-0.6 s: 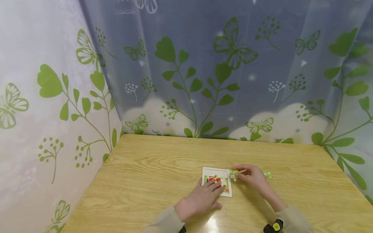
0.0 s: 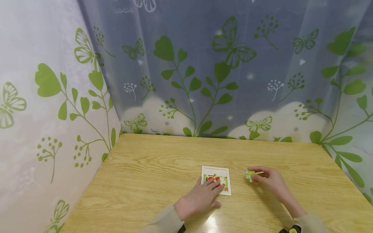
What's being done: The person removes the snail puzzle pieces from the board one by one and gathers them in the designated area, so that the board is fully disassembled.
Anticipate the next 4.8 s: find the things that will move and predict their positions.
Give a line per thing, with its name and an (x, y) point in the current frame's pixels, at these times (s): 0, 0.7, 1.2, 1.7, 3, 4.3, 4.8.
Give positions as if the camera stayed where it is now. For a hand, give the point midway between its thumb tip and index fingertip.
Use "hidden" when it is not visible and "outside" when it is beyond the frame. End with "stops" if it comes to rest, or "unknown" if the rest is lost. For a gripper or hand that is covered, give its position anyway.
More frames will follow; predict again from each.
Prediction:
green puzzle piece: (250, 174) (272, 170) (281, 169) (282, 173) stops
right hand: (246, 169) (268, 165) (275, 166) (278, 168) (279, 163) (246, 159) (226, 161)

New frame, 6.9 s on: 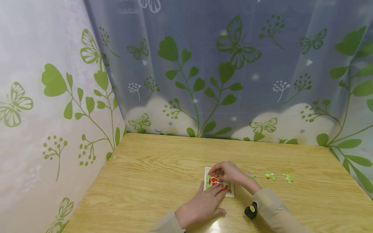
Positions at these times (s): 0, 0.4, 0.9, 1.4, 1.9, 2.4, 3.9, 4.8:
red and green puzzle piece: (212, 179) (212, 179) (214, 173) (220, 171) (232, 170) (247, 171) (253, 183) (253, 185)
right hand: (213, 174) (210, 173) (212, 166) (218, 164) (230, 163) (243, 165) (251, 177) (249, 181)

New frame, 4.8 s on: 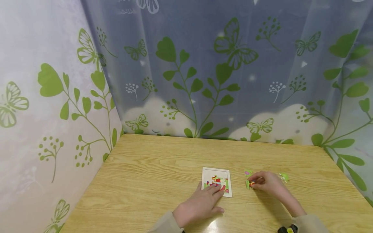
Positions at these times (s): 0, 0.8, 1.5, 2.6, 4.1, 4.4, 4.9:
right hand: (247, 181) (247, 176) (238, 167) (215, 175) (217, 175) (216, 174) (215, 172)

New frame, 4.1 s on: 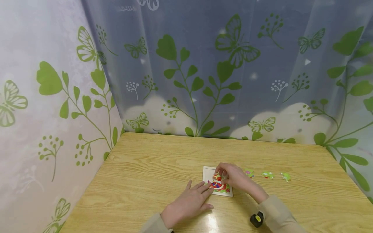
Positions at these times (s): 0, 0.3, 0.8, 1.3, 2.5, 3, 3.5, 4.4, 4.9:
red, yellow and purple striped puzzle piece: (217, 179) (217, 179) (217, 178) (222, 173) (255, 176) (267, 180) (272, 186) stops
right hand: (217, 175) (217, 173) (216, 171) (220, 165) (253, 167) (264, 173) (268, 178) (266, 172) (255, 166)

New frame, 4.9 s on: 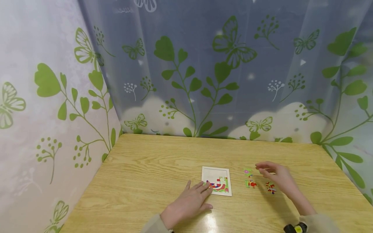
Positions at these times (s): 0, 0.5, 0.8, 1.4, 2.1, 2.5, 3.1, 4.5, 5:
pale green puzzle piece with red tab: (224, 181) (224, 181) (224, 181) (224, 180) (223, 180) (223, 180) (227, 174) (266, 171) (281, 172)
right hand: (253, 165) (237, 164) (231, 166) (223, 177) (221, 176) (221, 176) (225, 168) (262, 165) (276, 166)

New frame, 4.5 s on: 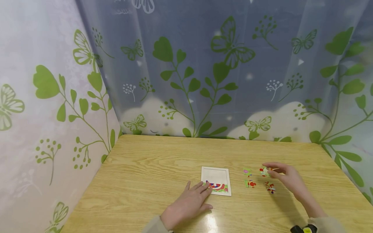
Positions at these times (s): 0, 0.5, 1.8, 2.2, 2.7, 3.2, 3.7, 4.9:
pale green puzzle piece with red tab: (265, 170) (280, 172) (286, 186) stops
right hand: (261, 164) (275, 165) (281, 180) (281, 179) (278, 170) (267, 165) (253, 161) (215, 171)

